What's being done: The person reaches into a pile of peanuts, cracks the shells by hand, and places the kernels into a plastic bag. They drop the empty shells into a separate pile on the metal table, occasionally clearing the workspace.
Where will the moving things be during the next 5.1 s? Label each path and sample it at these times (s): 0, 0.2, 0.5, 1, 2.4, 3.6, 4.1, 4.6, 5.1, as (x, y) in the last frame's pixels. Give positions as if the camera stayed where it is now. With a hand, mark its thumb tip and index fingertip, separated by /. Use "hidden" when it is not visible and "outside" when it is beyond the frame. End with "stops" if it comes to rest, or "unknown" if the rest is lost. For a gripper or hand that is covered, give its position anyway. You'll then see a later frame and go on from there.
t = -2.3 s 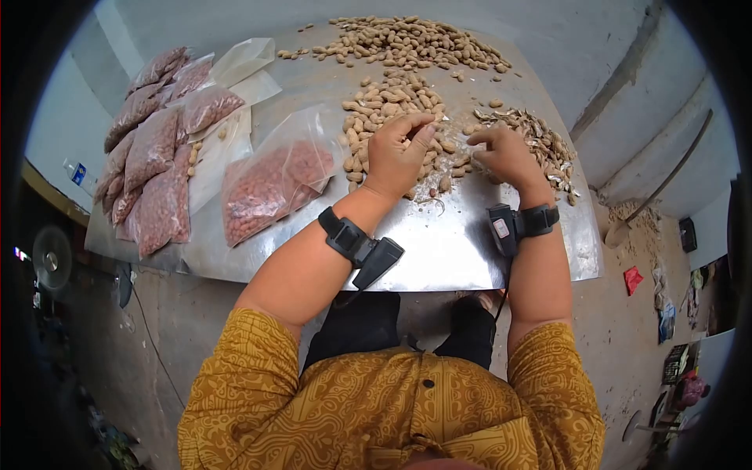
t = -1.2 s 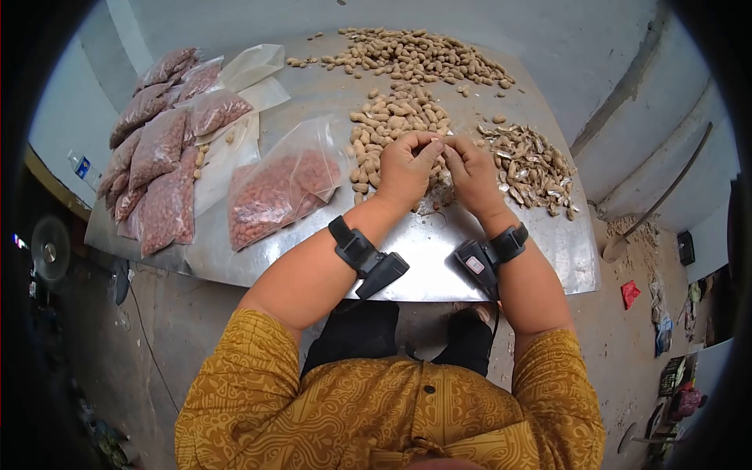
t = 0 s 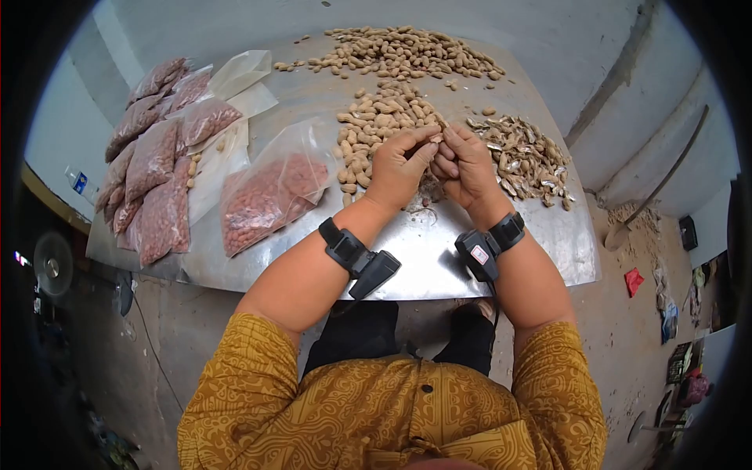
peanut pod: (441, 123) (486, 108) hidden hidden hidden hidden hidden hidden hidden
peanut pod: hidden hidden hidden hidden (428, 130) (431, 137) (436, 142) (438, 142) (446, 143)
right hand: (451, 127)/(447, 136) (489, 116)/(484, 119) (489, 127)/(491, 116) (473, 145)/(476, 146) (431, 139)/(425, 136) (439, 137)/(431, 150) (444, 138)/(435, 146) (445, 138)/(437, 146) (454, 131)/(440, 141)

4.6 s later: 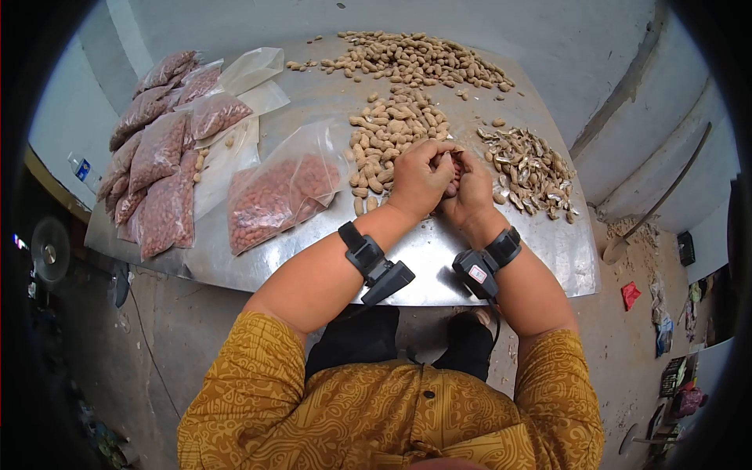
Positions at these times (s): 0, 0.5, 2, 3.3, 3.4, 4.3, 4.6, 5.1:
right hand: (458, 148)/(451, 155) (467, 141)/(455, 151) (463, 150)/(459, 153) (451, 145)/(447, 148) (451, 145)/(447, 148) (463, 145)/(450, 143) (465, 146)/(454, 149) (468, 141)/(462, 141)

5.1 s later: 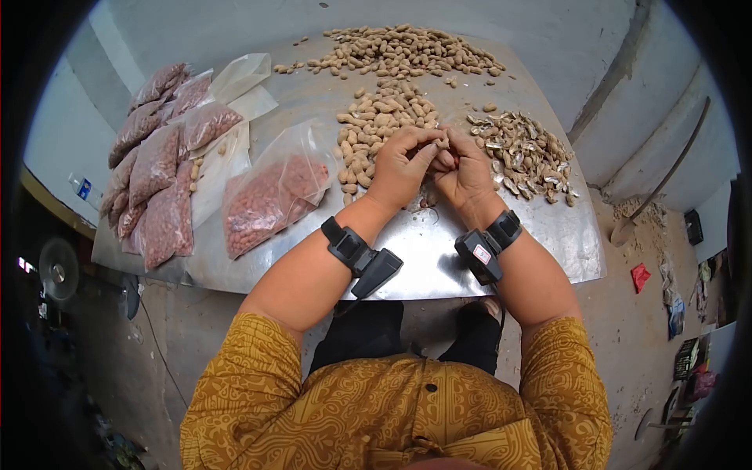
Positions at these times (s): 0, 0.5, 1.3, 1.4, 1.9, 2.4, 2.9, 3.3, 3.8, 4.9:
left hand: (434, 147)/(440, 135) (424, 144)/(426, 133) (463, 236)/(475, 221) (463, 241)/(477, 219) (461, 241)/(472, 219) (384, 123)/(388, 114) (392, 125)/(393, 111) (416, 140)/(416, 124) (427, 143)/(430, 135) (426, 144)/(428, 133)
right hand: (452, 128)/(446, 129) (435, 134)/(428, 128) (447, 112)/(442, 117) (406, 119)/(405, 126) (306, 127)/(303, 126) (427, 133)/(424, 127) (425, 138)/(418, 131) (439, 130)/(432, 123) (432, 146)/(428, 131) (441, 133)/(431, 123)

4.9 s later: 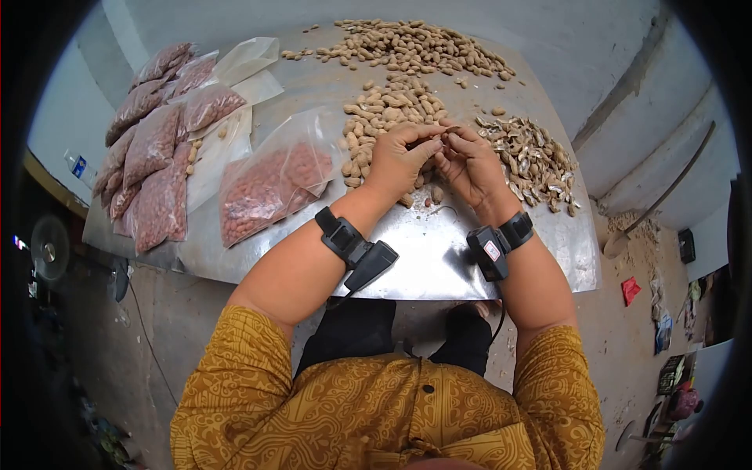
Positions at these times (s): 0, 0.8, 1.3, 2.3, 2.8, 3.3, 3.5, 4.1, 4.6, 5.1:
left hand: (437, 142)/(440, 131) (419, 124)/(416, 111) (431, 139)/(429, 122) (439, 150)/(440, 142) (442, 147)/(443, 140) (445, 140)/(454, 142) (443, 138)/(451, 147) (443, 144)/(445, 132) (440, 147)/(445, 130) (435, 141)/(438, 144)
right hand: (452, 133)/(443, 122) (482, 128)/(489, 116) (446, 143)/(445, 137) (444, 137)/(439, 138) (448, 134)/(443, 135) (455, 130)/(446, 134) (456, 130)/(445, 134) (463, 130)/(444, 124) (457, 133)/(444, 128) (447, 135)/(442, 123)

